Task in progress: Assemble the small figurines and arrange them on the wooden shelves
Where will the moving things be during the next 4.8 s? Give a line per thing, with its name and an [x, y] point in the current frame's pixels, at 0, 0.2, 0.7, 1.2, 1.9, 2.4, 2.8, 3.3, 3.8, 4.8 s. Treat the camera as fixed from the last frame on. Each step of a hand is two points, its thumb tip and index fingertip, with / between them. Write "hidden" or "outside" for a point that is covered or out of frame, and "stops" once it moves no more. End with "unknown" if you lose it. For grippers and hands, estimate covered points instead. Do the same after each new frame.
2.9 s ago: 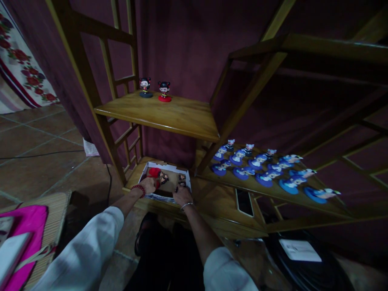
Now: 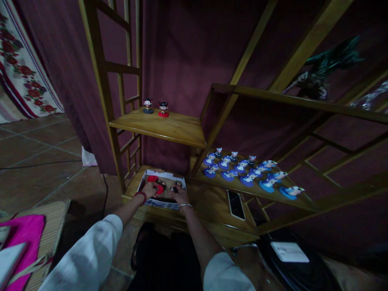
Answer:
small black-haired figurine: [175, 190] [173, 190] [172, 190] [173, 189] [175, 192] [174, 193] [174, 195] [172, 197] [169, 197] [168, 193]
round red figurine base: [159, 189] [160, 190] [162, 191] [162, 193] [164, 200] [163, 204] [163, 205] [162, 208] [161, 208] [159, 205]
left hand: [159, 190]/[161, 188] [160, 191]/[162, 189] [163, 189]/[164, 188] [160, 192]/[159, 189] [161, 196]/[162, 192] [160, 199]/[162, 194] [160, 200]/[161, 196] [159, 201]/[161, 197] [156, 201]/[160, 197] [156, 197]/[161, 196]
right hand: [170, 191]/[171, 188] [169, 191]/[171, 187] [170, 190]/[170, 186] [170, 191]/[170, 184] [174, 197]/[170, 184] [173, 201]/[167, 186] [172, 202]/[166, 188] [170, 207]/[163, 191] [168, 207]/[159, 192] [166, 201]/[159, 188]

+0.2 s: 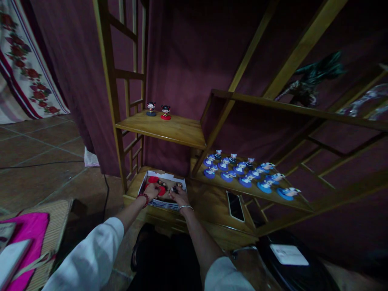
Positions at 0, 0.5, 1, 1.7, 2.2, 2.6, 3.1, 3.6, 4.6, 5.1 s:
round red figurine base: [161, 190] [164, 191] [164, 191] [166, 197] [166, 200] [165, 201] stops
right hand: [170, 191]/[171, 187] [171, 190]/[171, 186] [171, 190]/[171, 183] [175, 195]/[172, 182] [175, 197]/[169, 184] [174, 199]/[169, 185] [172, 202]/[166, 188] [170, 203]/[162, 188] [169, 196]/[162, 184] [169, 198]/[161, 187]

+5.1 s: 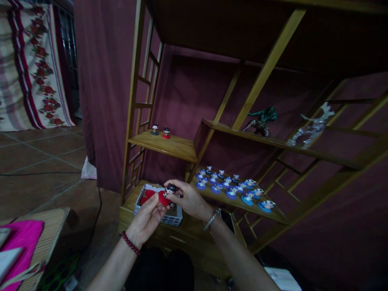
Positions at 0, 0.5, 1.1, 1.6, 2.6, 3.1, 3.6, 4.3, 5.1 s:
small black-haired figurine: [170, 191] [170, 192] [171, 192] [171, 194] [171, 194] [170, 196] [167, 193] [168, 185] [170, 177]
round red figurine base: [164, 198] [164, 200] [165, 201] [166, 202] [166, 202] [166, 204] [164, 202] [164, 193] [168, 186]
left hand: [160, 195]/[162, 194] [159, 196]/[162, 195] [160, 197]/[164, 196] [161, 196]/[166, 196] [161, 196]/[166, 195] [162, 200]/[164, 198] [160, 197]/[165, 196] [161, 189]/[165, 188] [162, 182]/[167, 180]
right hand: [169, 196]/[163, 187] [168, 198]/[162, 189] [170, 199]/[163, 191] [171, 200]/[164, 192] [170, 200]/[163, 192] [169, 202]/[162, 196] [168, 201]/[162, 182] [166, 193]/[166, 180] [166, 194]/[167, 181]

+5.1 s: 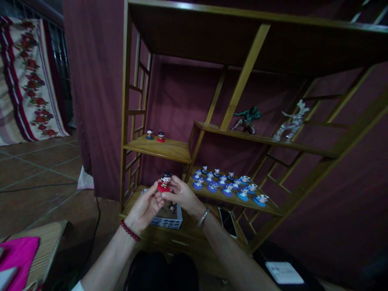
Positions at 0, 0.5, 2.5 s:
small black-haired figurine: [166, 179] [166, 168] hidden
round red figurine base: [164, 188] [165, 176] hidden
left hand: [159, 184]/[163, 183] [161, 174]/[161, 175] [171, 150]/[171, 146]
right hand: [162, 196]/[163, 183] [163, 182]/[166, 172] unknown

